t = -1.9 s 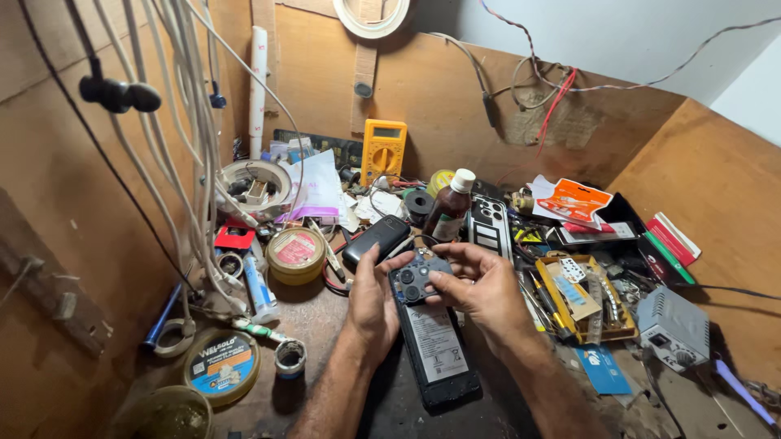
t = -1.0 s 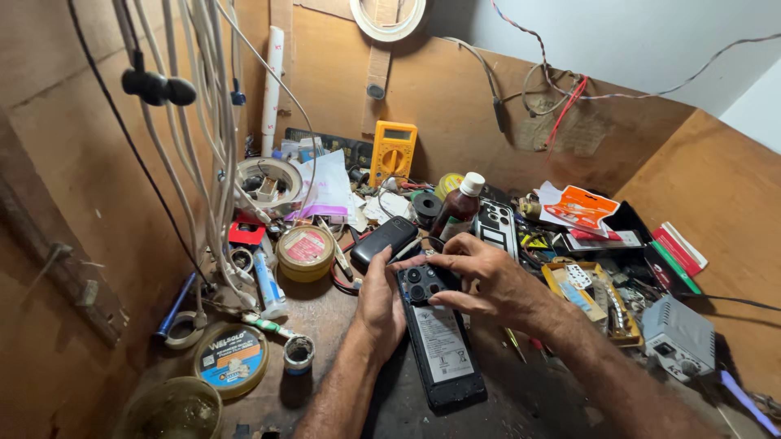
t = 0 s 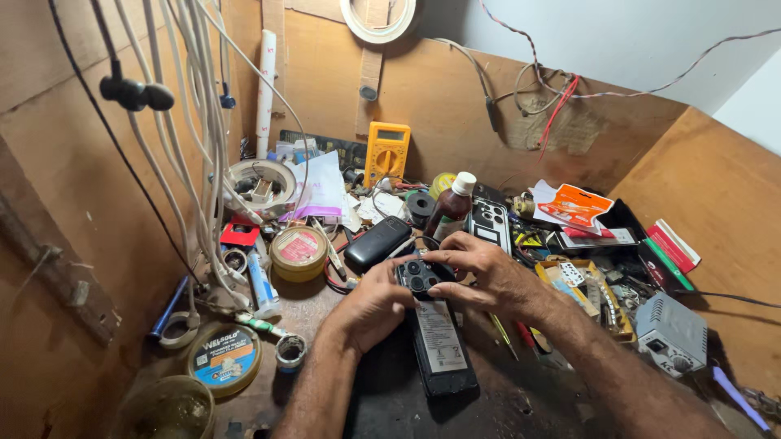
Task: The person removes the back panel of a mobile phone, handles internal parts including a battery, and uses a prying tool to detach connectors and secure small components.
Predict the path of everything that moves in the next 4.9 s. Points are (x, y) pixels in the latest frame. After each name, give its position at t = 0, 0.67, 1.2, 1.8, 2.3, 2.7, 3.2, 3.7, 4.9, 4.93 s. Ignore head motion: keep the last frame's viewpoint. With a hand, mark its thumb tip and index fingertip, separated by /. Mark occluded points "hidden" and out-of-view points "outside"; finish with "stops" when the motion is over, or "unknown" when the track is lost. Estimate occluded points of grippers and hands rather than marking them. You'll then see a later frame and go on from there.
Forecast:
opened black smartphone with exposed battery: (439, 327) (431, 277) (424, 278) (428, 293) (428, 294) (428, 294) (426, 298) (420, 301) stops
black motherboard cover with camera lenses: (422, 276) (447, 235) (428, 237) (425, 248) (424, 249) stops
left hand: (420, 304)/(439, 264) (413, 250)/(417, 247) (407, 259)/(417, 227) (409, 272)/(419, 229) (407, 275)/(423, 234) (408, 276)/(422, 234) (408, 250)/(425, 236) (405, 237)/(416, 235) stops
right hand: (436, 296)/(423, 261) (449, 259)/(454, 227) (434, 258)/(433, 223) (428, 268)/(421, 232) (427, 265)/(420, 233) (428, 266)/(421, 234) (427, 270)/(420, 238) (422, 273)/(417, 239) (454, 243)/(449, 250) (452, 247)/(447, 253)

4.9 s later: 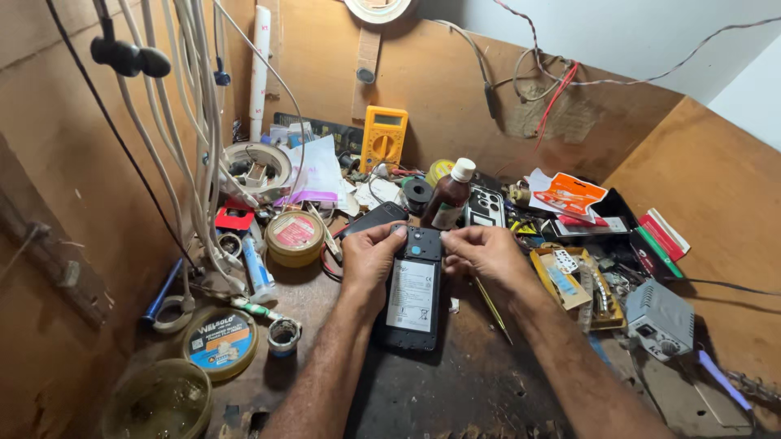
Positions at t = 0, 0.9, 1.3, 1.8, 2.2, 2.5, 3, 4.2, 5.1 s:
left hand: (405, 229)/(411, 224) (408, 231)/(414, 224) (405, 230)/(411, 224) (408, 230)/(414, 222) (414, 234)/(417, 221) (416, 239)/(418, 223) stops
right hand: (449, 234)/(444, 241) (446, 239)/(442, 240) (442, 245)/(435, 241) (445, 242)/(444, 241) (440, 249)/(437, 237) (437, 251)/(437, 238) (436, 231)/(437, 243) (433, 246)/(434, 234) (439, 247)/(430, 236)

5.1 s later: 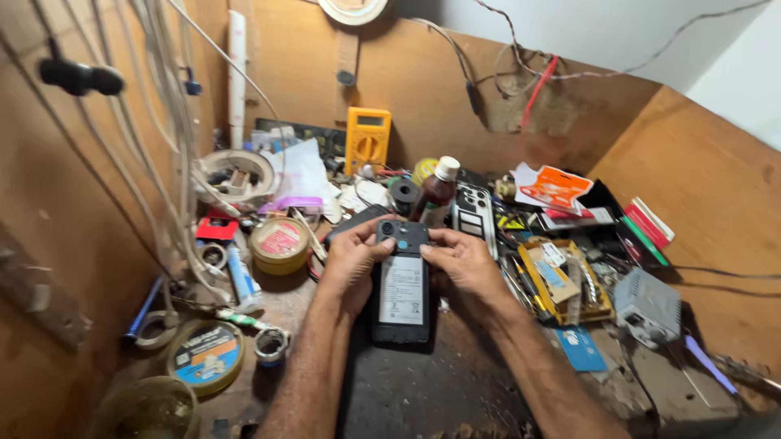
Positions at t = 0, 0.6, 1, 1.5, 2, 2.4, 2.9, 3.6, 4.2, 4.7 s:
opened black smartphone with exposed battery: (402, 285) (403, 283) (400, 293) (402, 306) stops
black motherboard cover with camera lenses: (403, 237) (400, 236) (398, 244) (410, 258) stops
thin yellow screwdriver: (492, 309) (492, 309) (492, 309) (516, 280) (536, 255) (519, 255) (518, 258) (524, 268) (505, 262) (502, 237)
silver and black phone back panel: (472, 215) (472, 215) (472, 215) (472, 215) (472, 215) (472, 215) (472, 215) (472, 215) (472, 215) (478, 199)
left hand: (394, 242)/(397, 220) (405, 244)/(402, 224) (405, 253)/(400, 232) (415, 265)/(412, 250) stops
right hand: (422, 248)/(413, 237) (492, 234)/(485, 229) (510, 288)/(510, 289) (492, 264)/(500, 274) (510, 271)/(517, 269) (500, 273)/(506, 269) (502, 274)/(505, 268) (502, 292)/(509, 287) (494, 281)/(498, 274) (492, 247)/(488, 237)

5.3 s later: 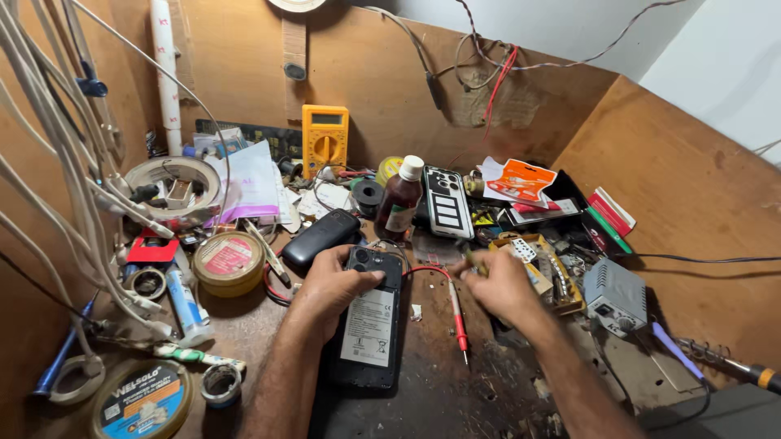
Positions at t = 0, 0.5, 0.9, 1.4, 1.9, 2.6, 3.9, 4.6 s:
thin yellow screwdriver: (476, 265) (493, 258) (465, 254) (461, 255) (476, 245) (437, 249) (425, 235) (482, 251)
right hand: (470, 278)/(460, 272) (475, 274)/(475, 267) (450, 266)/(448, 261) (445, 265)/(437, 262) (459, 258)/(458, 252) (433, 256)/(425, 246) (409, 249)/(414, 241) (465, 257)/(473, 260)

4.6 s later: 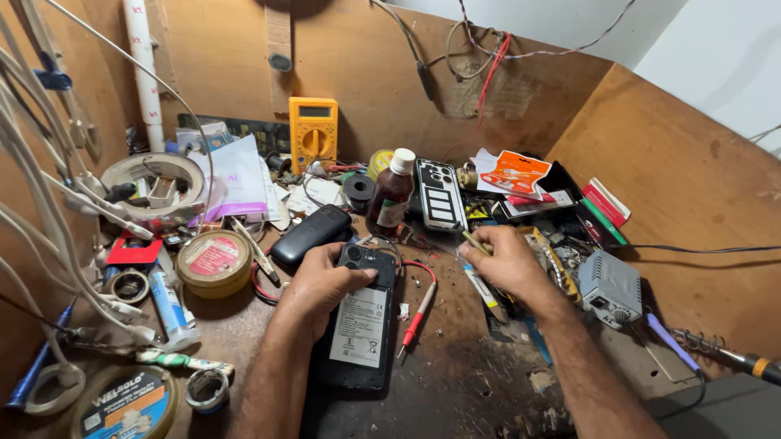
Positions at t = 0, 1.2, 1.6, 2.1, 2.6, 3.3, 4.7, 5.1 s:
opened black smartphone with exposed battery: (360, 320) (360, 319) (359, 319) (360, 321) (358, 325) (362, 322) (372, 319) (391, 311)
thin yellow screwdriver: (477, 244) (465, 271) (426, 273) (433, 254) (399, 243) (385, 255) (378, 265) (383, 261)
left hand: (372, 275)/(373, 261) (373, 274)/(373, 262) (372, 273)/(373, 260) (374, 278)/(377, 263) (376, 281)/(381, 264) (358, 254)/(374, 258) (356, 251)/(372, 255) (356, 248)/(364, 243)
right hand: (460, 250)/(468, 254) (446, 289)/(450, 287) (412, 299)/(433, 294) (419, 262)/(426, 271) (387, 251)/(392, 250) (379, 270)/(384, 268) (362, 271)/(370, 264) (371, 270)/(380, 262)

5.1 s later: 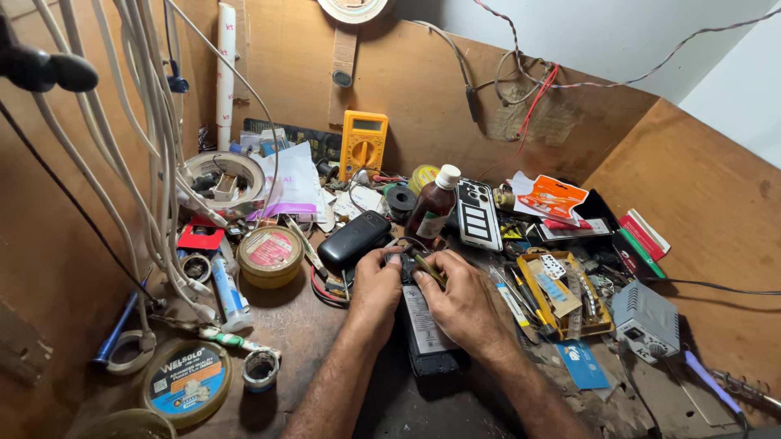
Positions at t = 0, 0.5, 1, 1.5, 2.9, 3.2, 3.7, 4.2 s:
thin yellow screwdriver: (426, 267) (425, 267) (434, 262) (427, 262) (457, 257) (459, 257) (453, 271) (451, 271)
right hand: (415, 273)/(422, 267) (413, 276)/(421, 269) (422, 271)/(424, 274) (408, 271)/(425, 272) (450, 253)/(444, 249) (451, 260)/(486, 222) (442, 278)/(465, 246) (440, 278)/(463, 247)

